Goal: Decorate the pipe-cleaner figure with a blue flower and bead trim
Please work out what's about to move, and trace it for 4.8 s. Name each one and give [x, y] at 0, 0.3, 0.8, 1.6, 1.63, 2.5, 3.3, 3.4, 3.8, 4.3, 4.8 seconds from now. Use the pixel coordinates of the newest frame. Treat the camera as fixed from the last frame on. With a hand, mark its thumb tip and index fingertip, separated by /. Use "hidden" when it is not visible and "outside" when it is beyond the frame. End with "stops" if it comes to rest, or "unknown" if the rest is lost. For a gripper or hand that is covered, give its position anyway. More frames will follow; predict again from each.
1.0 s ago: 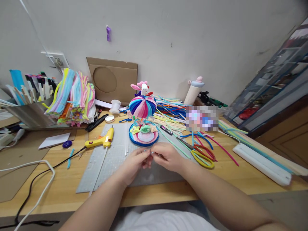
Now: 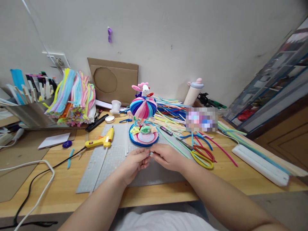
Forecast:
small light-blue pipe-cleaner piece: [151, 153] [150, 150] [168, 156] [175, 140] [175, 140] [184, 150] [193, 138] [194, 136] [196, 136] [191, 139] [154, 159]
scissors with yellow and red handles: [197, 154] [197, 154] [196, 151] [209, 160] [207, 163] [201, 172] [208, 162] [209, 160] [211, 160] [207, 158] [195, 146]
left hand: [152, 151]/[150, 156] [151, 149]/[147, 157] [164, 152]/[161, 158] [177, 140]/[173, 148] [175, 139]/[172, 147] [188, 150]/[182, 155] [200, 139]/[193, 145] [201, 137]/[194, 144] [202, 139]/[195, 144] [197, 140]/[192, 145] [158, 161]/[154, 159]
right hand: [153, 155]/[152, 158] [151, 152]/[156, 158] [193, 146]/[191, 147] [201, 162]/[202, 157] [200, 165]/[201, 160] [192, 172]/[194, 179] [202, 152]/[200, 168] [204, 151]/[200, 167] [207, 150]/[204, 167] [199, 149]/[204, 164] [197, 147]/[197, 145]

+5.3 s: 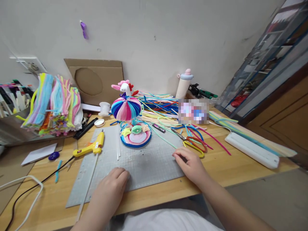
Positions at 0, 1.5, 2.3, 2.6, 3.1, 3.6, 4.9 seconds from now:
small light-blue pipe-cleaner piece: hidden [128, 171] [125, 176] hidden hidden hidden [106, 185]
left hand: [125, 177]/[129, 182] [129, 173]/[130, 174] [125, 180]/[125, 181] [126, 182]/[128, 183] [126, 184]/[128, 180] [128, 185]/[128, 176] [111, 182]/[108, 184]
right hand: [175, 155]/[174, 159] [173, 157]/[173, 162] [174, 158]/[173, 163] [174, 159]/[173, 163] [173, 159]/[172, 164] [173, 159]/[173, 164] [133, 196]/[140, 163]

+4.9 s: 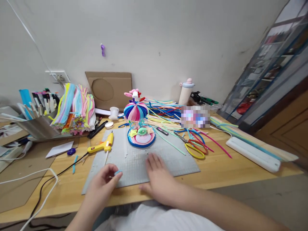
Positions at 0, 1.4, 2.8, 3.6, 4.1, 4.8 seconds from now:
small light-blue pipe-cleaner piece: [118, 173] [144, 142] [147, 142] [146, 143] [144, 147] [145, 147]
left hand: [122, 170]/[119, 173] [145, 145]/[146, 142] [147, 141]/[146, 141] [146, 140]/[144, 141] [146, 144]/[144, 144] [146, 145]/[144, 145]
right hand: [139, 186]/[146, 159] [145, 142]/[146, 144] [147, 141]/[147, 143] [146, 141]/[146, 143] [146, 145]/[146, 146] [144, 145]/[146, 146]

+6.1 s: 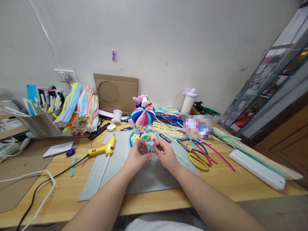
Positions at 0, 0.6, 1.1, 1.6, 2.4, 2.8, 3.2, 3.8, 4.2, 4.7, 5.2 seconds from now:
left hand: [154, 154]/[147, 146] [148, 151]/[147, 151] [148, 152]/[147, 153] [147, 153]/[148, 154] [147, 154]/[148, 154] [150, 154]/[149, 153] [152, 150]/[150, 147] [152, 151]/[150, 152] [152, 149]/[148, 151] [152, 149]/[148, 148] [153, 152]/[150, 153]

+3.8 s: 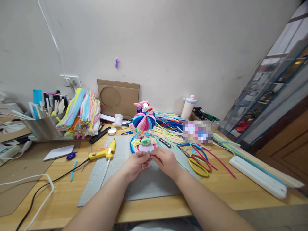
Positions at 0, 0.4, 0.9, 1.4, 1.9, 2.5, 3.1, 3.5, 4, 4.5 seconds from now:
right hand: [153, 156]/[149, 156] [152, 155]/[150, 156] [150, 153]/[153, 156] [152, 152]/[151, 150] [150, 155]/[151, 159] [149, 154]/[152, 159] [147, 154]/[149, 158] [151, 154]/[154, 158] [152, 153]/[152, 157] [151, 155]/[151, 154]

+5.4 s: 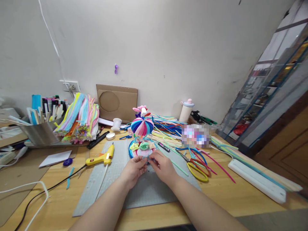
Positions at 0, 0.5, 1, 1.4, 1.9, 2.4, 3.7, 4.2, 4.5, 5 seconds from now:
right hand: [151, 160]/[148, 160] [151, 160]/[148, 162] [149, 159]/[152, 162] [154, 153]/[153, 154] [151, 161]/[149, 161] [152, 161]/[149, 162] [149, 161]/[150, 163] [152, 155]/[152, 156] [151, 160]/[149, 160] [151, 163]/[149, 165]

